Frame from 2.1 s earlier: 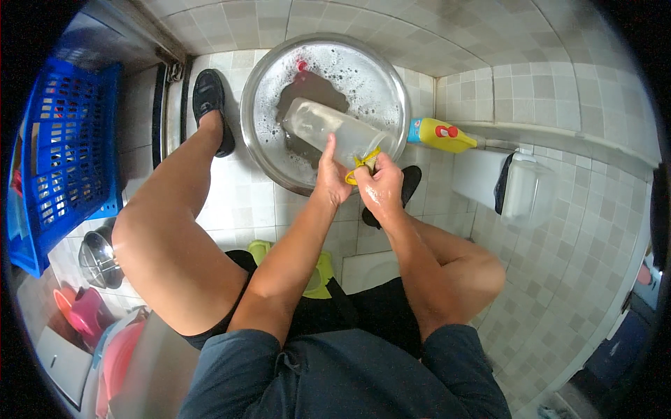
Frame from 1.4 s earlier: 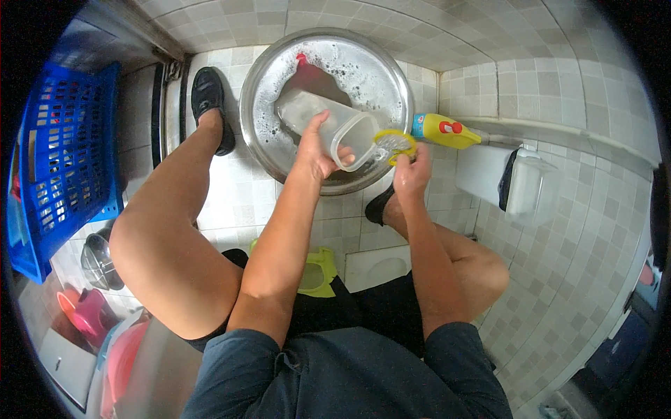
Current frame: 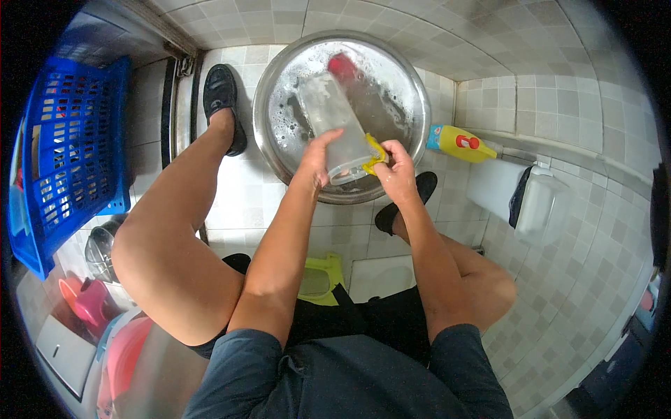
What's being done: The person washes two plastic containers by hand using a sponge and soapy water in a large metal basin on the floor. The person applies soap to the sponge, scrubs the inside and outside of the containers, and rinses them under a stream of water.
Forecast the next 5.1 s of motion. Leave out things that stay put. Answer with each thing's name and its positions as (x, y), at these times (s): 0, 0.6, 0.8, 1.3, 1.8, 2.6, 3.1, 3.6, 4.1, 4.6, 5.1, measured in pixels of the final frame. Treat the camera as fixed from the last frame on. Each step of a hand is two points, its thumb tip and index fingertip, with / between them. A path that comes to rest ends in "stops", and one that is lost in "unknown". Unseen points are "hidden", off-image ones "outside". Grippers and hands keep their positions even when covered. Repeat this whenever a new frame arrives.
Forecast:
tall clear plastic container: (333, 128) (338, 134) (350, 133) (352, 122) (357, 121) (348, 124) (346, 120) (347, 120) (366, 105) (365, 113) (358, 122)
yellow-edged silver scrubbing sponge: (375, 154) (369, 152) (376, 138) (373, 154) (359, 143) (368, 146) (346, 161) (326, 180) (352, 168) (351, 171) (354, 162)
left hand: (338, 129)/(336, 134) (321, 124)/(320, 124) (348, 143)/(349, 127) (334, 128)/(321, 138) (332, 133)/(331, 122) (328, 143)/(318, 144) (324, 152)/(326, 162) (312, 148)/(307, 147) (338, 117)/(336, 116) (317, 131)/(321, 126) (326, 112)/(330, 115)
right hand: (374, 163)/(375, 151) (366, 150)/(376, 146) (370, 145)/(382, 139) (365, 152)/(374, 154) (362, 153)/(373, 148) (359, 156)/(372, 151) (340, 159)/(358, 158) (325, 175)/(334, 170) (355, 163)/(355, 162) (356, 165)/(355, 163) (358, 156)/(354, 157)

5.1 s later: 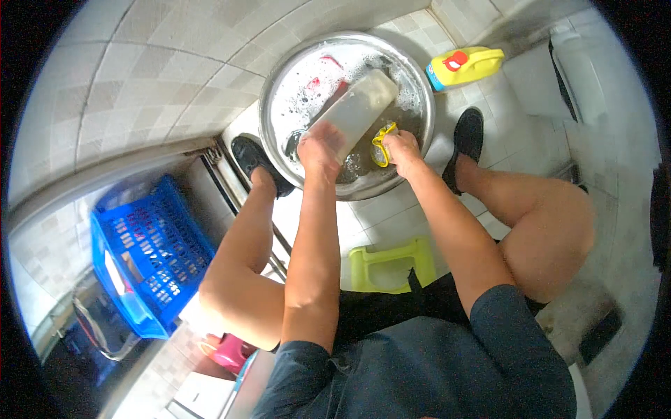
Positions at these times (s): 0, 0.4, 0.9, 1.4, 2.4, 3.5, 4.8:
tall clear plastic container: (353, 113) (344, 113) (342, 131) (344, 107) (344, 119) (367, 49) (267, 91)
yellow-edged silver scrubbing sponge: (384, 145) (371, 134) (378, 144) (383, 141) (376, 148) (414, 76) (388, 133)
left hand: (320, 124)/(326, 124) (356, 136)/(352, 131) (359, 171)/(357, 156) (354, 148)/(354, 129) (313, 129)/(319, 132) (305, 93)/(332, 98) (210, 91)/(245, 96)
right hand: (382, 139)/(382, 140) (372, 125)/(363, 127) (379, 135)/(374, 135) (387, 134)/(381, 132) (378, 138)/(374, 138) (405, 62)/(402, 49) (390, 127)/(380, 113)

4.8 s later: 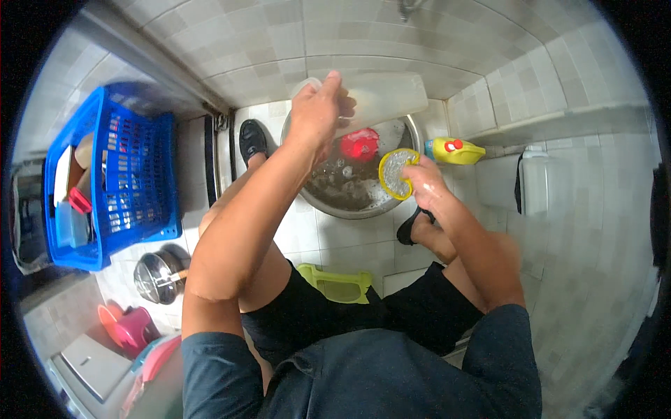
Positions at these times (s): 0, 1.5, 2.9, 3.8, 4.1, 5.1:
tall clear plastic container: (369, 100) (348, 85) (358, 91) (410, 85) (416, 77) (407, 86)
yellow-edged silver scrubbing sponge: (397, 173) hidden (403, 158) (382, 179) (374, 183) (389, 185)
left hand: (339, 72)/(346, 92) (334, 60)/(344, 86) (344, 66)/(348, 88) (325, 68)/(348, 86) (311, 69)/(338, 90) (328, 67)/(352, 86)
right hand: (401, 169)/(397, 157) (342, 173)/(346, 168) (387, 145)/(386, 152) (380, 185)/(377, 171) (382, 191)/(378, 177) (389, 185)/(396, 173)

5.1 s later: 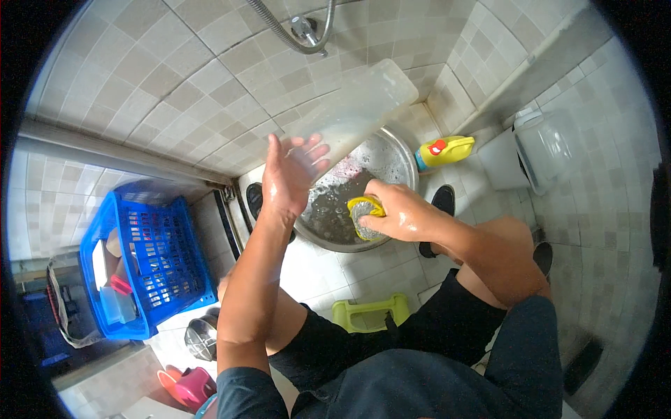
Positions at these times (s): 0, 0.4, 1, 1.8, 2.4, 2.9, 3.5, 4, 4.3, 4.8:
tall clear plastic container: (348, 117) (348, 140) (369, 144) (357, 165) (325, 157) (341, 162) (353, 158) (341, 164) (337, 140) (343, 122)
yellow-edged silver scrubbing sponge: (366, 217) (389, 142) (326, 164) (398, 113) (416, 148) (399, 169) (411, 208) (394, 195) (395, 123) (348, 47)
left hand: (270, 134)/(301, 139) (291, 136)/(318, 138) (298, 151)/(325, 146) (313, 164)/(332, 161) (333, 200)/(339, 182) (351, 208)/(355, 193) (336, 181)/(316, 160) (344, 157)/(331, 125) (347, 136)/(313, 111) (352, 116)/(317, 99)
right hand: (364, 217)/(370, 203) (401, 129)/(397, 129) (325, 203)/(325, 161) (392, 125)/(402, 106) (414, 125)/(413, 130) (390, 178)/(382, 115) (363, 195)/(372, 137) (352, 173)/(352, 147) (372, 74)/(371, 81) (304, 28)/(313, 19)

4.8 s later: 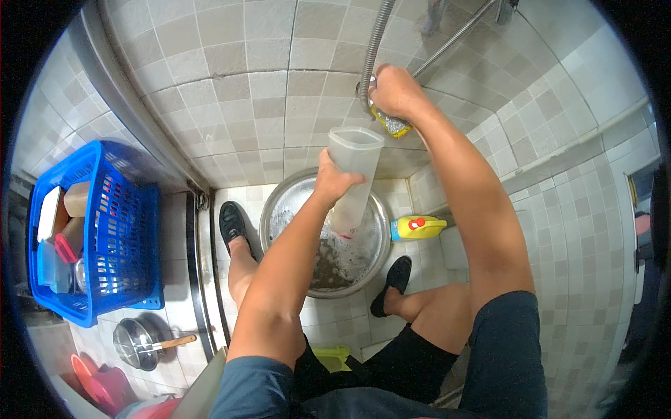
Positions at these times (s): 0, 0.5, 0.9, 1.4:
yellow-edged silver scrubbing sponge: (392, 122) (417, 119) (416, 122) (401, 136)
right hand: (368, 88)/(376, 83) (386, 90)/(376, 82) (387, 91)/(382, 83) (381, 98)/(385, 99)

